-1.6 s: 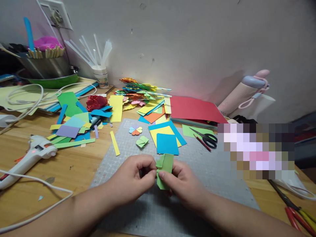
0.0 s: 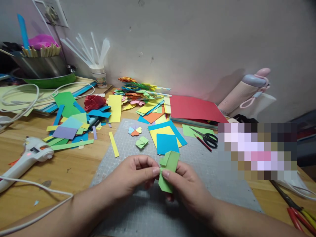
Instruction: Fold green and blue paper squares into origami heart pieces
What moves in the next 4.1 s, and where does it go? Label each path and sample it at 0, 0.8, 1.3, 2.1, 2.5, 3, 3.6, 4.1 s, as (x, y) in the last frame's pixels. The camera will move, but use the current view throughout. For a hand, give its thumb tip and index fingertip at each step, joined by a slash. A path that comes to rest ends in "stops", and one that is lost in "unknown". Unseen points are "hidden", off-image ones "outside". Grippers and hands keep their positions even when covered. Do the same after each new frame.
green folded origami paper: (168, 170) (167, 174) (166, 174) (166, 174) (167, 174) (166, 176) (167, 179) (167, 181)
left hand: (162, 168)/(156, 175) (163, 173)/(158, 182) (163, 172)/(153, 181) (162, 170)/(155, 172) (163, 169)/(157, 170) (160, 171)/(155, 175) (159, 175)/(158, 177) (160, 177)/(155, 179)
right hand: (161, 169)/(158, 176) (160, 173)/(159, 180) (159, 173)/(157, 179) (158, 170)/(160, 177) (159, 167)/(159, 176) (160, 172)/(161, 180) (160, 173)/(158, 184) (160, 175)/(158, 188)

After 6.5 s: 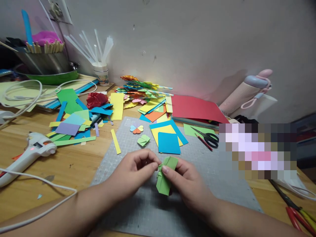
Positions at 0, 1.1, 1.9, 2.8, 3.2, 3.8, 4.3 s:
green folded origami paper: (166, 175) (167, 178) (163, 184) (165, 167) (160, 166) (160, 171) (159, 172)
left hand: (160, 165)/(158, 169) (162, 164)/(154, 175) (163, 170)/(151, 179) (157, 157)/(153, 160) (156, 159)/(153, 161) (158, 166)/(156, 170) (160, 166)/(159, 168)
right hand: (162, 166)/(162, 176) (162, 166)/(159, 174) (159, 174)/(160, 184) (174, 150)/(170, 162) (165, 162)/(167, 168) (163, 169)/(166, 176) (164, 168)/(167, 175)

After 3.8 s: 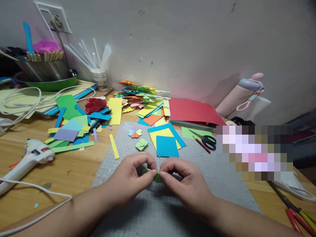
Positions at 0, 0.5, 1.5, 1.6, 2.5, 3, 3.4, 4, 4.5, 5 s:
green folded origami paper: (157, 176) (157, 176) (159, 166) (159, 167) (158, 174) (160, 171) (159, 171) (156, 166) (163, 163) (160, 161)
left hand: (156, 171)/(154, 174) (158, 171)/(157, 173) (157, 165)/(156, 162) (156, 163)/(154, 164) (158, 165)/(157, 170) (152, 167)/(156, 167) (155, 173)/(155, 179) (148, 171)/(146, 182) (158, 172)/(158, 166) (160, 170)/(150, 177)
right hand: (161, 173)/(164, 180) (162, 173)/(165, 179) (165, 164)/(167, 170) (165, 164)/(166, 168) (161, 169)/(162, 172) (164, 170)/(165, 175) (164, 174)/(164, 178) (173, 166)/(173, 160) (164, 165)/(162, 173) (161, 174)/(158, 176)

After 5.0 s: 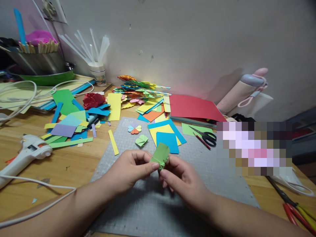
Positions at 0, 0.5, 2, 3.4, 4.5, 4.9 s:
green folded origami paper: (160, 157) (160, 157) (149, 163) (151, 164) (161, 170) (160, 173)
left hand: (160, 166)/(150, 173) (160, 166)/(148, 172) (157, 165)/(154, 167) (159, 165)/(150, 170) (156, 165)/(155, 168) (154, 170)/(150, 177)
right hand: (161, 170)/(158, 172) (158, 166)/(160, 173) (157, 168)/(162, 175) (156, 175)/(166, 183) (162, 167)/(164, 174) (158, 175)/(163, 186)

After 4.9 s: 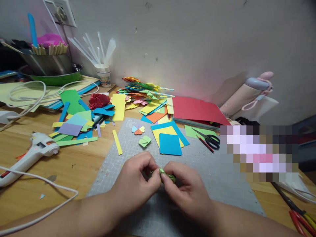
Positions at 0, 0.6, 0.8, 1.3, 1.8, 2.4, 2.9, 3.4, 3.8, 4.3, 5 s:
green folded origami paper: (163, 174) (166, 176) (165, 167) (164, 163) (160, 160) (163, 168) (164, 168) (161, 171) (159, 167) (161, 172) (164, 174)
left hand: (158, 170)/(154, 177) (165, 170)/(159, 175) (162, 161)/(155, 167) (160, 165)/(154, 168) (163, 163)/(157, 163) (165, 169)/(160, 171) (166, 169)/(159, 173) (164, 171)/(156, 177) (162, 167)/(154, 170) (164, 172)/(157, 175) (166, 172)/(158, 177)
right hand: (162, 175)/(166, 187) (164, 169)/(167, 178) (167, 170)/(161, 172) (162, 169)/(161, 172) (160, 170)/(163, 174) (165, 172)/(171, 178) (166, 168)/(172, 177) (166, 170)/(173, 182) (161, 172)/(168, 181) (159, 176)/(174, 181) (167, 172)/(174, 185)

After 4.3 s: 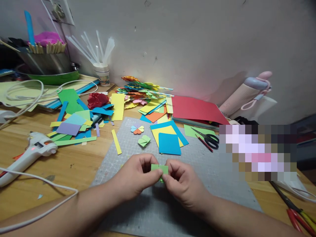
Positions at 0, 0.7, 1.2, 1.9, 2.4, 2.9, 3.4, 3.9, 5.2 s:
green folded origami paper: (160, 171) (163, 174) (158, 175) (157, 176) (162, 167) (164, 175) (145, 160) (143, 157) hidden
small blue paper squares: (169, 144) (169, 144) (169, 144) (169, 144) (169, 144) (169, 144) (169, 144) (171, 144) (165, 161)
left hand: (164, 172)/(156, 174) (165, 172)/(157, 177) (162, 174)/(154, 174) (161, 171)/(154, 176) (164, 165)/(156, 176) (166, 173)/(151, 181) (143, 157)/(135, 164) (147, 161)/(146, 157) (163, 178)/(159, 162)
right hand: (158, 175)/(173, 181) (166, 171)/(173, 185) (160, 172)/(169, 180) (168, 177)/(159, 177) (163, 166)/(165, 168) (164, 171)/(171, 177) (172, 145)/(172, 132) (178, 137)/(178, 136) (180, 168)/(167, 141)

